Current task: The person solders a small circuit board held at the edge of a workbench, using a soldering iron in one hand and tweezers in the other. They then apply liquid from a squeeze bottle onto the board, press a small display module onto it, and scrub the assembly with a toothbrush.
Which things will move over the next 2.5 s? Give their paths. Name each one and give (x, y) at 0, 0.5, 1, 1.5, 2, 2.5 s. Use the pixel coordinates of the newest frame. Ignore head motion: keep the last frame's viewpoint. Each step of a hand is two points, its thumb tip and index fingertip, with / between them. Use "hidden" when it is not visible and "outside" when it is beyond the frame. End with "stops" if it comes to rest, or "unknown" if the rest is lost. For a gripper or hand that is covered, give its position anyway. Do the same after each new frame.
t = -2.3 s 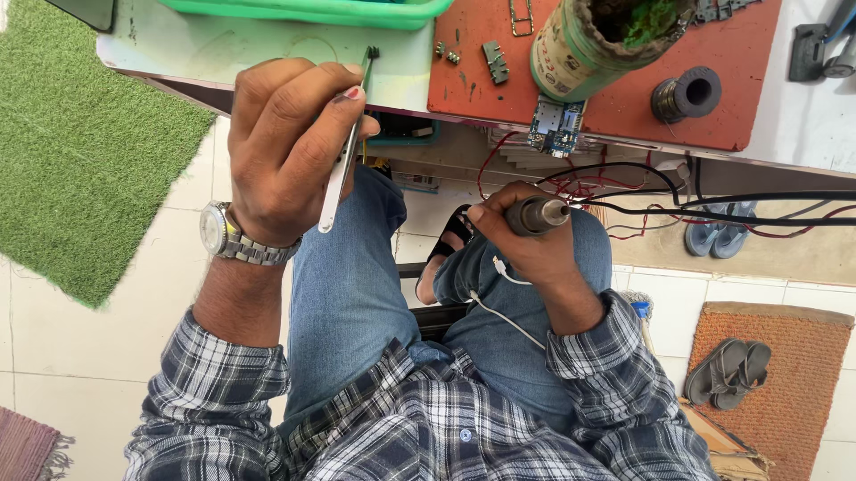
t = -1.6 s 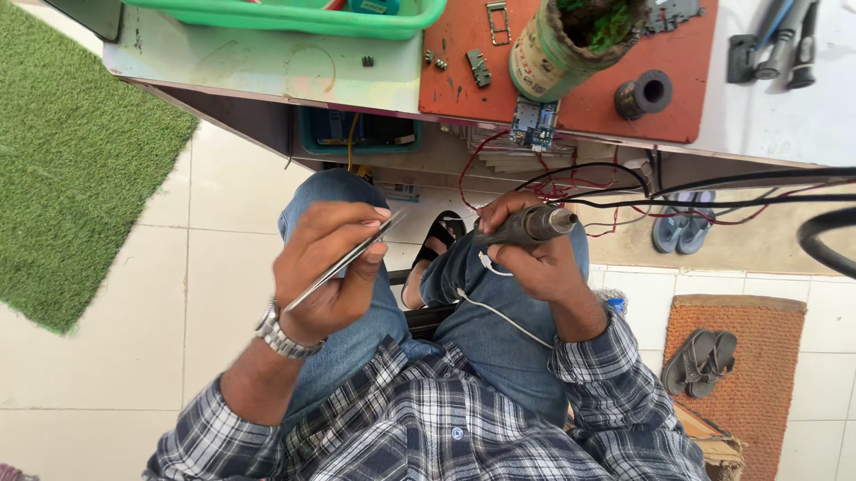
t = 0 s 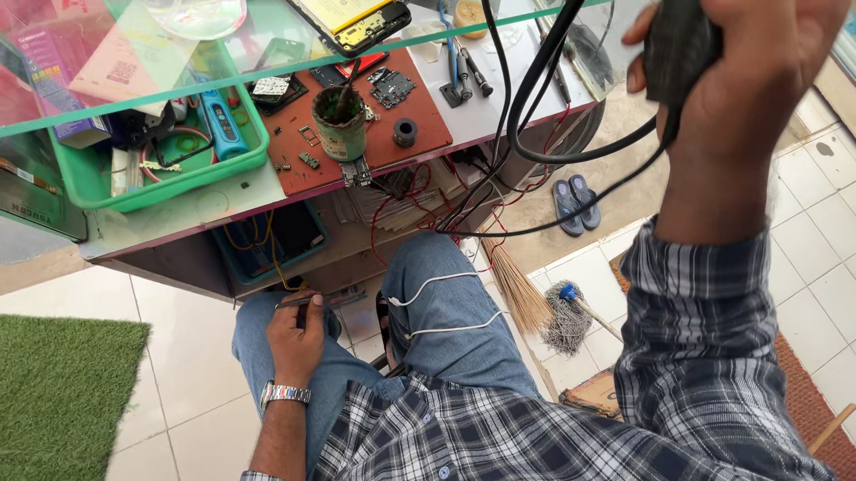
metal tweezers: (296, 303) (287, 308) (293, 307) (352, 333) (404, 300) (484, 242)
left hand: (318, 298)/(314, 295) (310, 304)/(305, 300) (313, 305)/(309, 301) (332, 340)/(327, 319) (358, 334)/(340, 341) (285, 324)/(285, 341)

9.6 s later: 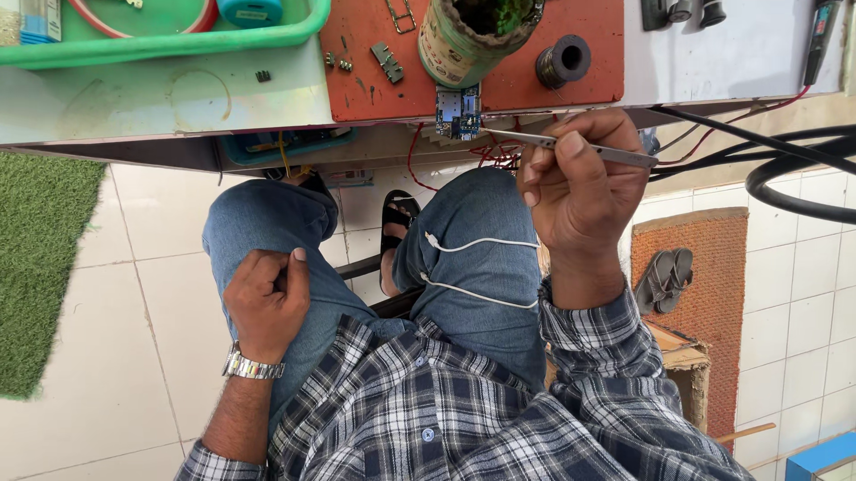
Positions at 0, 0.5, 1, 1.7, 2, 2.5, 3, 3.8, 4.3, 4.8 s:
metal tweezers: (568, 146) (554, 137) (554, 146) (548, 159) (550, 165) (727, 72) (689, 43) (638, 4) stops
soldering iron with red cord: (819, 37) (819, 37) (819, 37) (819, 37) (819, 37) (819, 37) (819, 37) (819, 37) (841, 15) outside
left hand: (297, 252)/(291, 269) (296, 251)/(290, 268) (295, 251)/(290, 268) (296, 251)/(291, 269) (296, 251)/(291, 269) (300, 255)/(294, 268) (294, 260)/(289, 277) (297, 267)/(293, 282) (306, 269)/(301, 282) (303, 275)/(297, 287)
right hand: (575, 137)/(573, 138) (553, 127)/(552, 128) (551, 142)/(552, 140) (535, 162)/(543, 150) (542, 170)/(551, 155) (722, 59)/(732, 32) outside (648, 166)/(635, 155) (852, 154)/outside outside

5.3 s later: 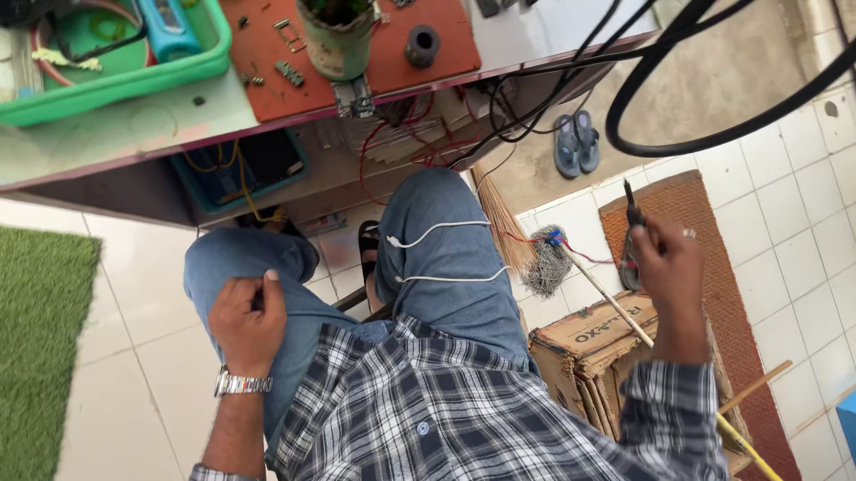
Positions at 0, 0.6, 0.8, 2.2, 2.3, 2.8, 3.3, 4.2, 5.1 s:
soldering iron with red cord: (635, 220) (543, 215) (545, 206) (437, 97) (432, 99) (434, 115) (440, 147) (675, 237) (562, 204)
left hand: (271, 272)/(267, 288) (275, 276)/(271, 292) (272, 280)/(268, 297) (329, 120)/(330, 109) (328, 117)/(331, 106) (325, 125)/(330, 112) (329, 127)/(323, 103) (335, 126)/(338, 120) (338, 128)/(342, 113)
right hand: (636, 228)/(637, 215) (563, 206)/(561, 201) (568, 199)/(546, 190) (407, 108)/(428, 88) (398, 110)/(422, 90) (405, 118)/(430, 110) (408, 140)/(427, 117) (727, 254)/(699, 237) (584, 207)/(570, 209)

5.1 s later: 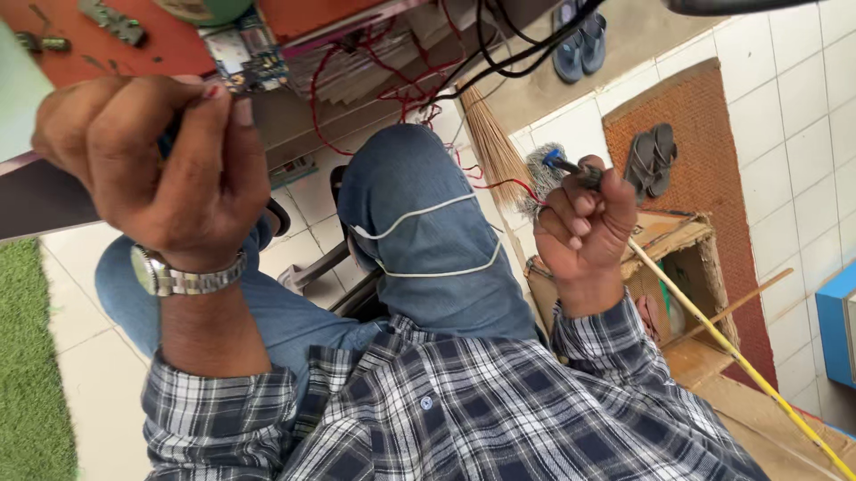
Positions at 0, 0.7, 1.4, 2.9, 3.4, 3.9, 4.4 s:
soldering iron with red cord: (586, 175) (452, 102) (426, 81) (383, 150) (407, 104) (393, 58) (398, 60)
left hand: (228, 115)/(223, 94) (204, 99)/(187, 85) (200, 99)/(190, 88) (195, 106)/(186, 101) (188, 116)/(176, 119) (177, 133)/(159, 128) (190, 142)/(164, 125)
right hand: (616, 176)/(596, 181) (377, 100)/(415, 50) (334, 77)/(380, 42) (307, 119)/(334, 81) (323, 95)/(374, 58) (309, 61)/(364, 34) (325, 69)/(364, 41)

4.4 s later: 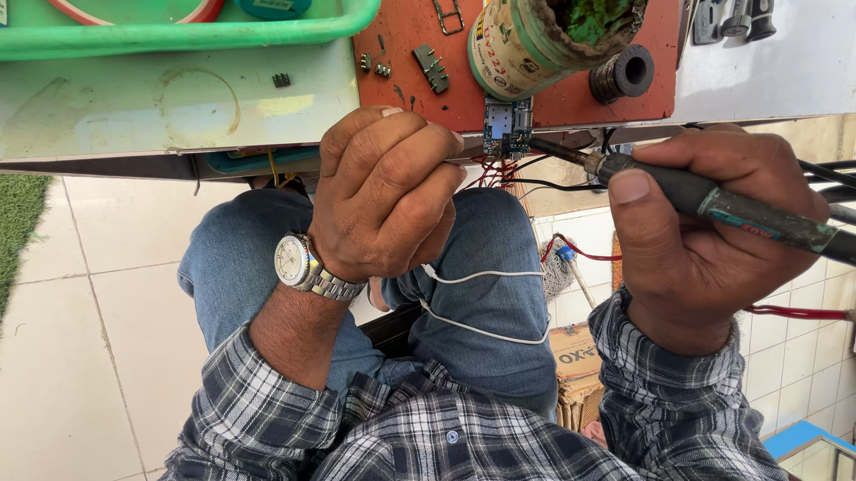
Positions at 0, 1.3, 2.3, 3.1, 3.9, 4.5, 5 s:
soldering iron with red cord: (705, 202) (667, 313) (680, 290) (545, 252) (412, 155) (396, 182) (443, 156)
left hand: (438, 180)/(454, 168) (452, 166)/(483, 164) (451, 175)/(461, 167) (444, 199)/(447, 182) (131, 204)/(191, 225) outside/(109, 216) (225, 109)/(233, 116)
right hand: (631, 182)/(657, 169) (676, 293)/(674, 297) (736, 286)/(691, 288) (508, 242)/(512, 221) (381, 162)/(382, 147) (364, 185)/(362, 173) (415, 151)/(416, 145)

